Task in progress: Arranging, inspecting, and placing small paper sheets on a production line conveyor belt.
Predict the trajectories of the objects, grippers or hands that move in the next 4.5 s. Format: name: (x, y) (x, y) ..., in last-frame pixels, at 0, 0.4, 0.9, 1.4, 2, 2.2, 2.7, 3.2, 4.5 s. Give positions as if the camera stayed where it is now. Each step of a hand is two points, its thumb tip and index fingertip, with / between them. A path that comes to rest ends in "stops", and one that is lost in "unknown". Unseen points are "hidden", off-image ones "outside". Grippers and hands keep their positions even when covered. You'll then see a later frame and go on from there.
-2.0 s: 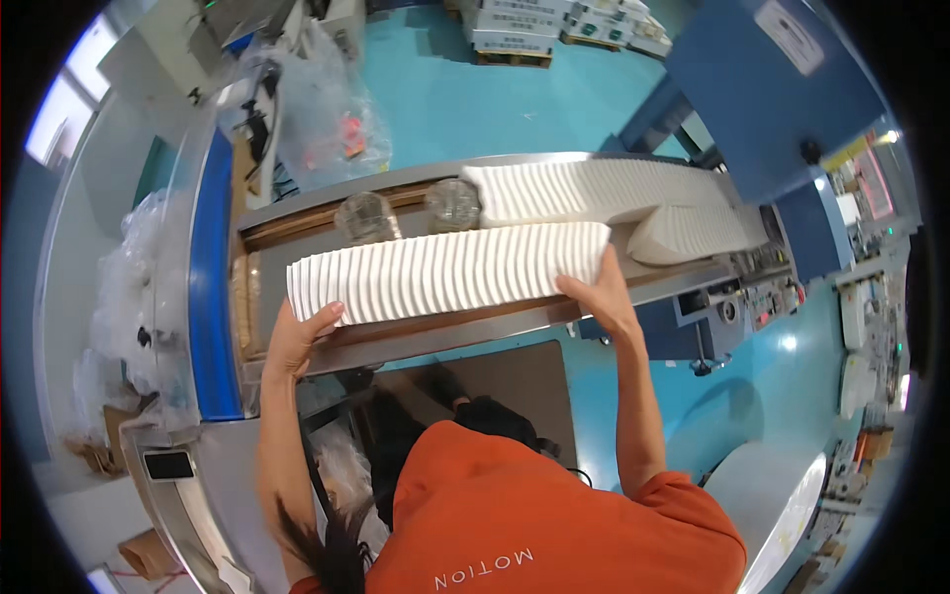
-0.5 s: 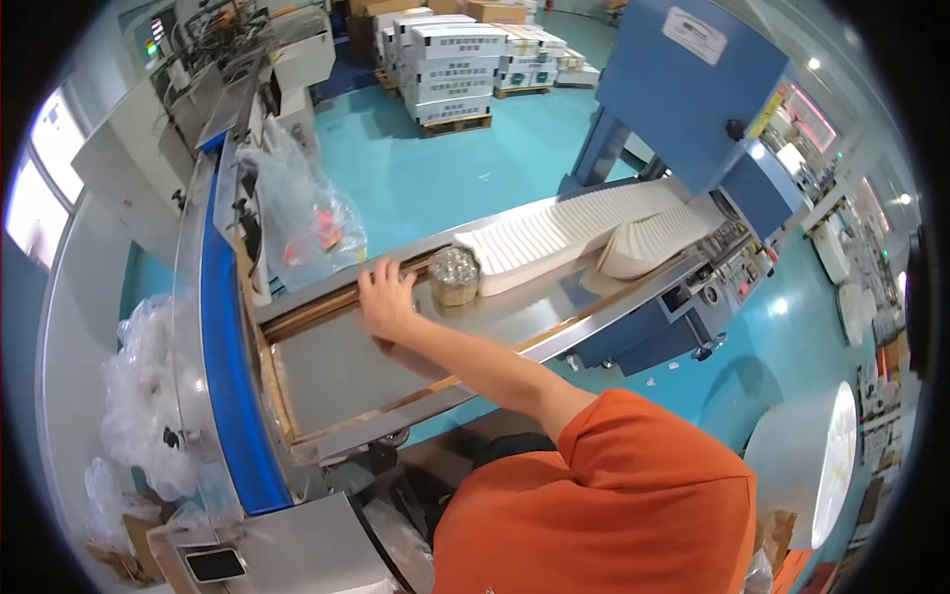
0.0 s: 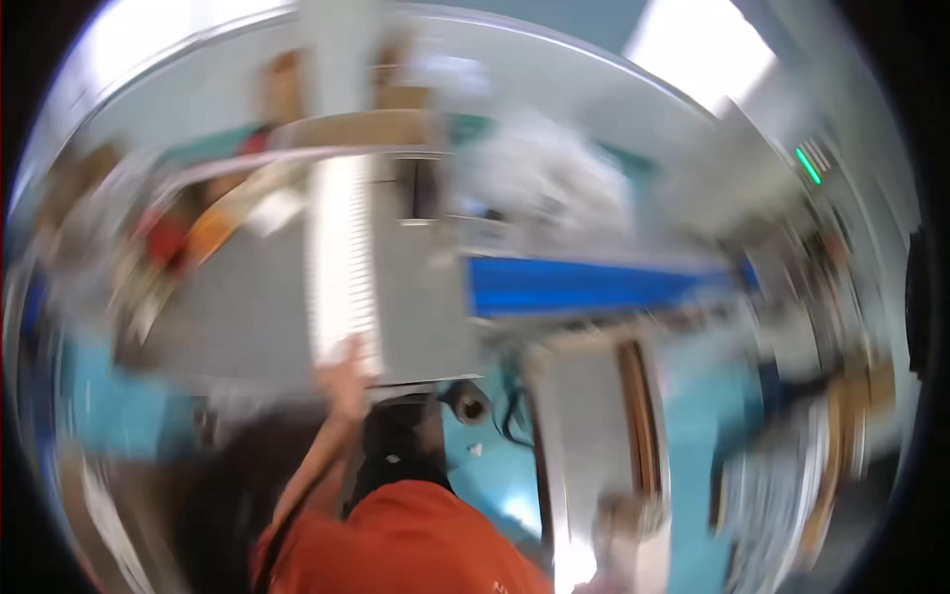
long row of folded white paper sheets: (344, 264) (319, 282) (333, 285) (334, 283) (334, 327) (334, 325) (332, 325) (334, 322) (334, 330)
round tape-wrapped metal weight: (623, 523) (636, 499) stops
small white paper packet: hidden hidden hidden hidden hidden (454, 314) (522, 267) stops
small white paper packet: hidden hidden hidden hidden hidden hidden (443, 310) (512, 266) (512, 266)
small white paper packet: hidden hidden hidden hidden hidden hidden hidden (446, 304) (595, 238)
left hand: (362, 366)/(339, 347) (340, 353)/(321, 361) (300, 253)/(288, 240) (336, 203)/(312, 187) (194, 330)/(167, 341) (201, 321)/(172, 329) (207, 317)/(176, 326) (216, 310)/(184, 320) (235, 305)/(203, 297)
right hand: (599, 499)/(612, 493) (604, 519)/(600, 499) (361, 377)/(375, 384) (375, 368)/(384, 375) (441, 297)/(440, 305) (456, 306)/(446, 313) (445, 304)/(440, 310) (449, 304)/(441, 314) (456, 294)/(454, 303)

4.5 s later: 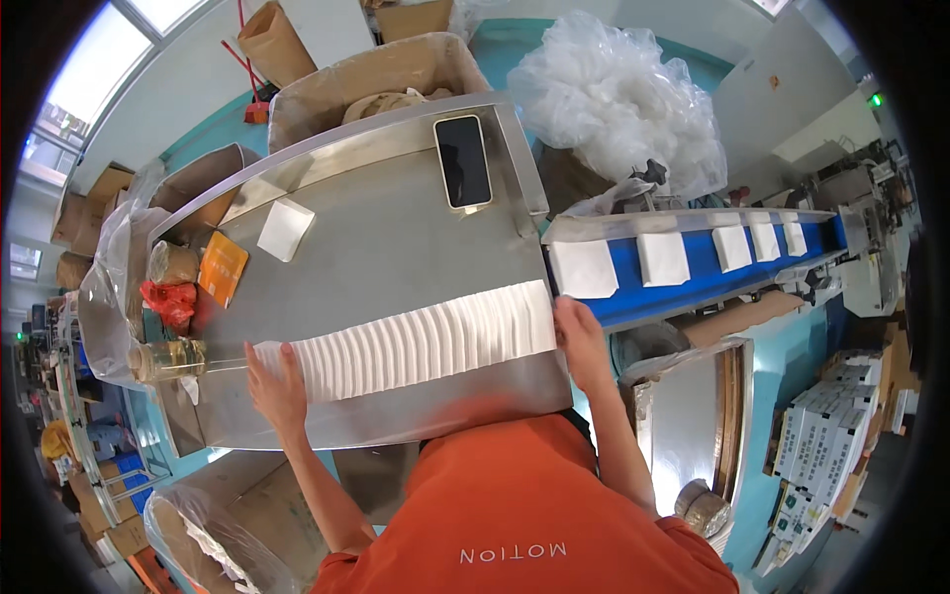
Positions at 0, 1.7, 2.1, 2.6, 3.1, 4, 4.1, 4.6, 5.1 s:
long row of folded white paper sheets: (408, 346) (409, 342) (410, 343) (409, 342) (409, 342) (417, 342) (417, 341) (419, 337) (425, 336)
small white paper packet: hidden (537, 308) (780, 235) (780, 235) (780, 235) (780, 235) (780, 235) hidden hidden
small white paper packet: hidden hidden hidden hidden hidden (532, 327) (551, 308) (747, 247) (747, 247)
small white paper packet: hidden hidden hidden hidden hidden hidden hidden (532, 326) (565, 293)
left hand: (284, 347)/(245, 342) (296, 339)/(254, 337) (306, 337)/(261, 332) (310, 336)/(265, 329) (319, 336)/(272, 329) (332, 340)/(278, 329) (336, 341)/(280, 329) (349, 341)/(288, 325) (355, 338)/(294, 322)
right hand: (558, 305)/(553, 308) (536, 306)/(530, 307) (526, 309)/(527, 312) (518, 316)/(526, 314) (517, 312)/(519, 313) (530, 329)/(518, 335) (557, 315)/(543, 318) (534, 321)/(520, 329) (575, 308)/(563, 307)

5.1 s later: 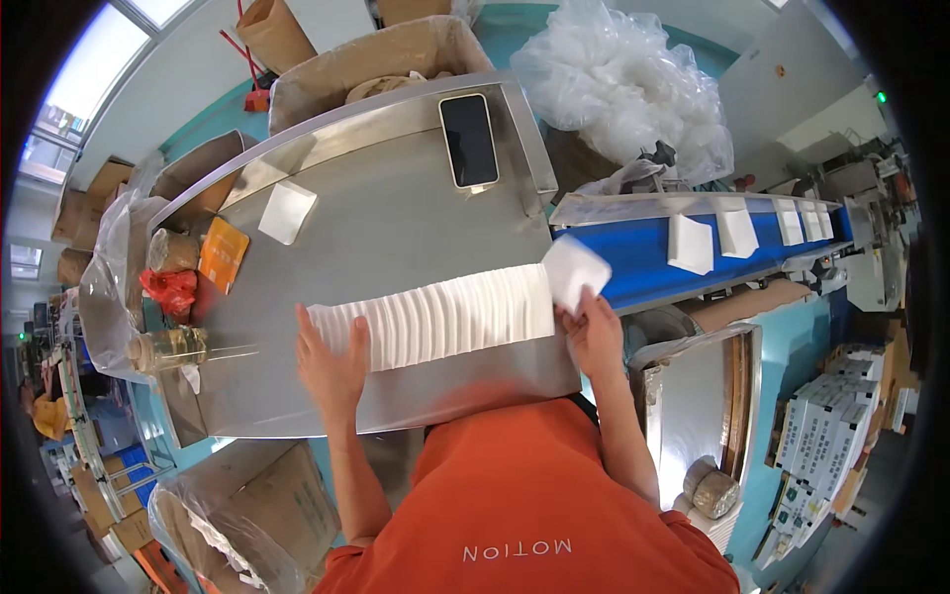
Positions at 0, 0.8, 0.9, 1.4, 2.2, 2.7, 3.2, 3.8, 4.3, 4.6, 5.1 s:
long row of folded white paper sheets: (430, 319) (433, 321) (436, 320) (442, 318) (444, 319) (451, 321) (459, 323) (452, 320) (466, 321) stops
small white paper packet: (574, 273) (693, 234) (693, 234) (693, 234) (693, 234) hidden hidden hidden hidden hidden hidden
small white paper packet: hidden hidden (545, 301) (578, 272) (688, 232) (688, 232) (688, 232) hidden hidden hidden hidden
small white paper packet: hidden hidden hidden hidden (536, 302) (610, 249) (610, 249) (610, 249) (610, 249) hidden hidden
small white paper packet: hidden hidden hidden hidden hidden hidden hidden hidden (566, 296) (677, 239) (677, 239)
small white paper packet: hidden hidden hidden hidden hidden hidden hidden hidden hidden (539, 311) (604, 251)
left hand: (359, 323)/(296, 308) (378, 327)/(312, 304) (376, 327)/(310, 305) (386, 326)/(316, 304) (395, 330)/(325, 303) (410, 330)/(339, 301) (418, 334)/(349, 299) (423, 336)/(352, 300) (432, 337)/(362, 296) (425, 333)/(356, 296) (435, 331)/(366, 292)
right hand: (583, 290)/(571, 290) (532, 292)/(537, 292) (538, 297)/(535, 296) (574, 295)/(563, 297) (539, 301)/(530, 306) (538, 297)/(538, 294) (543, 297)/(539, 295) (521, 307)/(524, 300) (565, 306)/(569, 304) (535, 315)/(527, 320) (541, 296)/(537, 294)

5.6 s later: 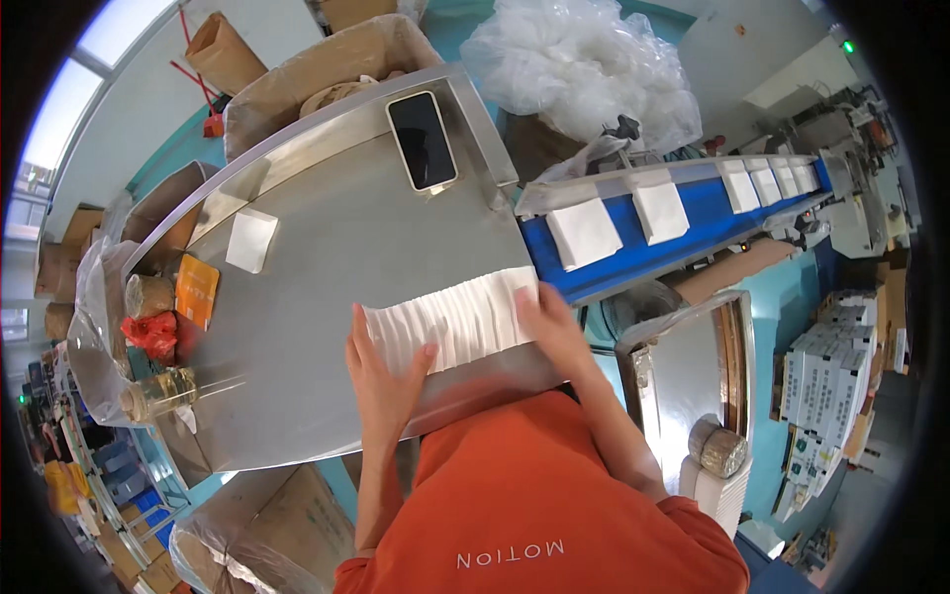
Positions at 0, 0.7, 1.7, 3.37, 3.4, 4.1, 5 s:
long row of folded white paper sheets: (451, 322) (450, 326) (437, 322) (456, 312) (455, 313) (455, 315) (492, 314)
left hand: (428, 349)/(353, 309) (448, 351)/(368, 309) (473, 345)/(408, 293) (489, 344)/(432, 291) (488, 343)/(430, 291) (489, 340)/(432, 289) (503, 338)/(443, 280)
right hand: (518, 299)/(519, 292) (501, 305)/(501, 300) (491, 328)/(497, 326) (492, 310)/(489, 306) (494, 309)/(489, 309) (499, 306)/(483, 316) (513, 300)/(513, 295)

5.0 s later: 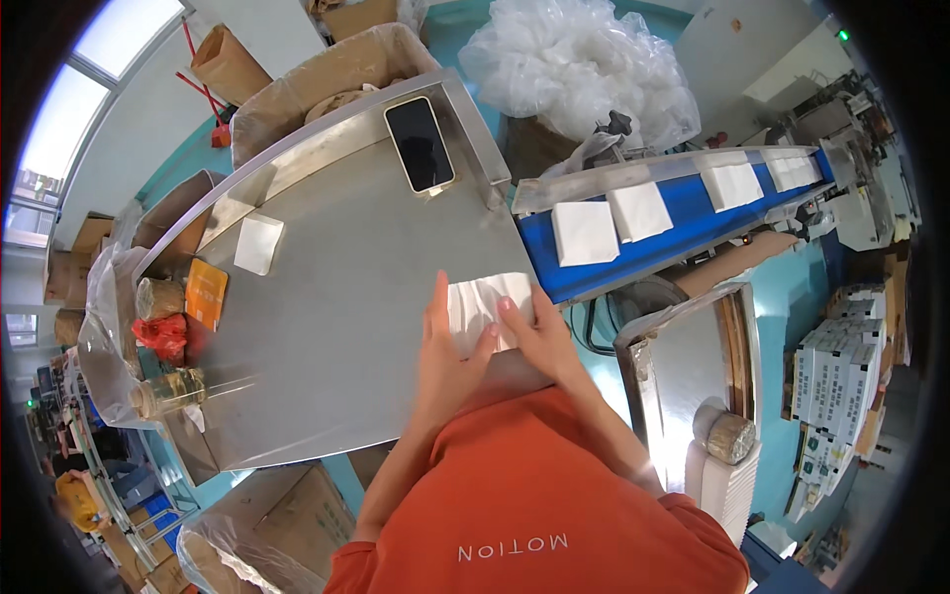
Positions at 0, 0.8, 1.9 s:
left hand: (498, 333)/(439, 278) (488, 327)/(435, 278) (492, 322)/(455, 289)
right hand: (509, 296)/(511, 293) (521, 307)/(516, 314) (510, 291)/(499, 297)

